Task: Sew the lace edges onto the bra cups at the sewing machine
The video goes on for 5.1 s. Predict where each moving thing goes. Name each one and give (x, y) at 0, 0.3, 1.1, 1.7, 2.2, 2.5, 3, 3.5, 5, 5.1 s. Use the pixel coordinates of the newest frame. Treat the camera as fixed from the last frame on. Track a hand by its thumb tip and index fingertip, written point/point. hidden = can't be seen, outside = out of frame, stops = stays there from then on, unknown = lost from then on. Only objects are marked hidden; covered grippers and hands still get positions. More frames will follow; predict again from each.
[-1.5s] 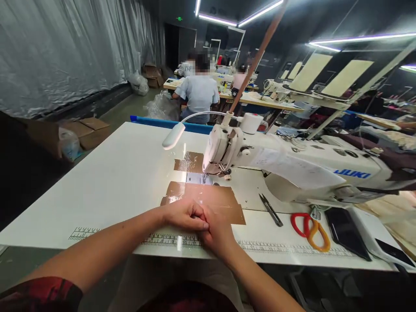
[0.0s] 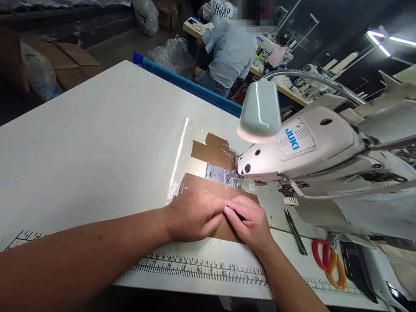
left hand: (219, 215)/(214, 221) (218, 216)/(214, 220) (218, 204)/(217, 208) (224, 188)/(225, 169) (222, 185)/(214, 168) (210, 170)/(207, 156) (234, 153)/(240, 142) (214, 113)/(213, 103) (88, 128)/(62, 100) (91, 132)/(65, 103)

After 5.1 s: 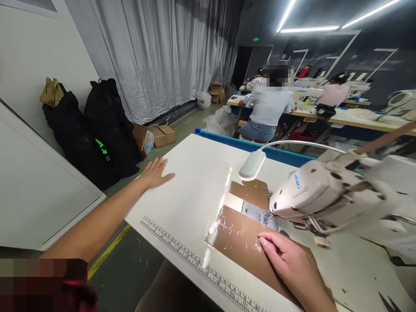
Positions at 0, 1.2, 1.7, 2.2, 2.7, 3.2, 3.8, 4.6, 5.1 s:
left hand: (174, 173)/(166, 159) (203, 189)/(205, 175) (199, 141)/(188, 134) (229, 149)/(228, 146) (226, 176)/(230, 177) (207, 221)/(215, 221) (233, 244)/(239, 232) (167, 219)/(169, 199) (251, 292)/(247, 248)

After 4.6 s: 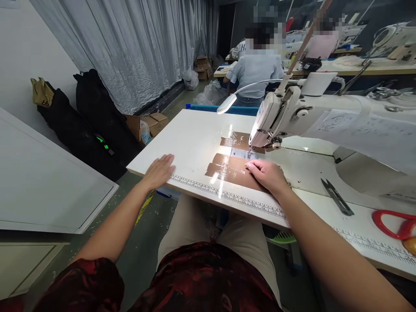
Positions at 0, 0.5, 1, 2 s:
left hand: (175, 166)/(173, 157) (236, 187)/(234, 171) (214, 165)/(213, 156) (229, 177)/(238, 181)
right hand: (249, 164)/(247, 169) (251, 168)/(242, 166) (271, 227)/(252, 224) (226, 207)/(216, 205)

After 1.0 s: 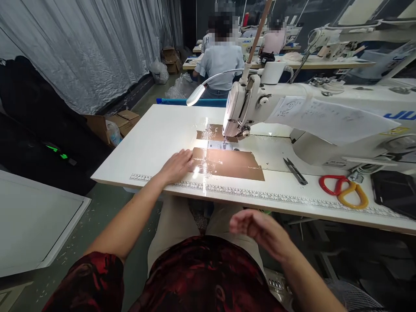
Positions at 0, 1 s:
left hand: (192, 160)/(191, 151) (207, 170)/(217, 172)
right hand: (249, 210)/(233, 211) (209, 199)/(199, 200)

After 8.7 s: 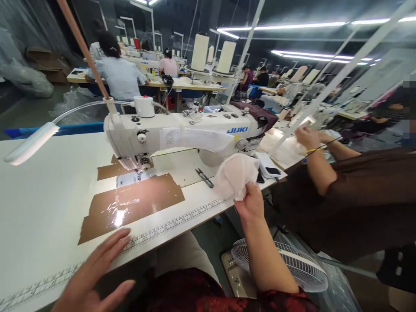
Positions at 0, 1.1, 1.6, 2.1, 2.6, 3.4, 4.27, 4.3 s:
pale pink bra cup with white lace: (237, 174) (104, 212) (71, 205) (71, 259) (225, 186) (113, 266) (113, 245) (111, 246)
pale pink bra cup with white lace: hidden hidden hidden (82, 200) (37, 217) (31, 217) stops
left hand: (127, 275)/(129, 236) (84, 214)/(93, 209) (62, 224)/(37, 241) (51, 219)/(55, 227) (73, 226)/(71, 210) (80, 293)/(116, 226) (100, 242)/(106, 240) (95, 239)/(102, 241)
right hand: (243, 177)/(237, 172) (201, 177)/(197, 172) (104, 220)/(110, 199) (84, 230)/(79, 227) (145, 196)/(144, 197) (121, 258)/(127, 249) (136, 225)/(140, 228) (134, 229)/(140, 228)

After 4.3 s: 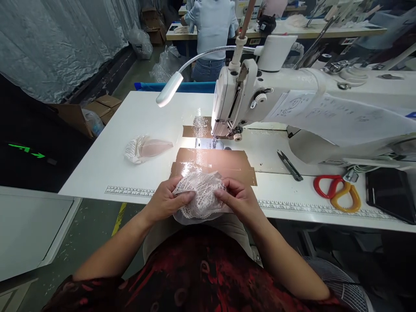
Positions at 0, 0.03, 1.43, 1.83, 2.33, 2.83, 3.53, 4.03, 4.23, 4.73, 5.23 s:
pale pink bra cup with white lace: (200, 195) (199, 195) (190, 211) (194, 198) (200, 185) (178, 145) (195, 158) (198, 150) (197, 148) stops
left hand: (190, 187)/(190, 187) (188, 184)/(188, 186) (189, 211)/(190, 202) (196, 180)/(195, 185) (204, 169)/(198, 176) (191, 142)/(186, 150) (211, 155)/(214, 156) (212, 149)/(214, 147) (210, 148)/(215, 146) (210, 147)/(214, 143) (204, 147)/(209, 139)
right hand: (219, 189)/(217, 191) (216, 191)/(218, 192) (191, 200)/(196, 206) (197, 179)/(196, 178) (200, 166)/(205, 172) (224, 156)/(222, 159) (223, 162)/(214, 162) (227, 158)/(214, 154) (227, 159)/(215, 154) (225, 160)/(215, 156) (223, 157)/(213, 152)

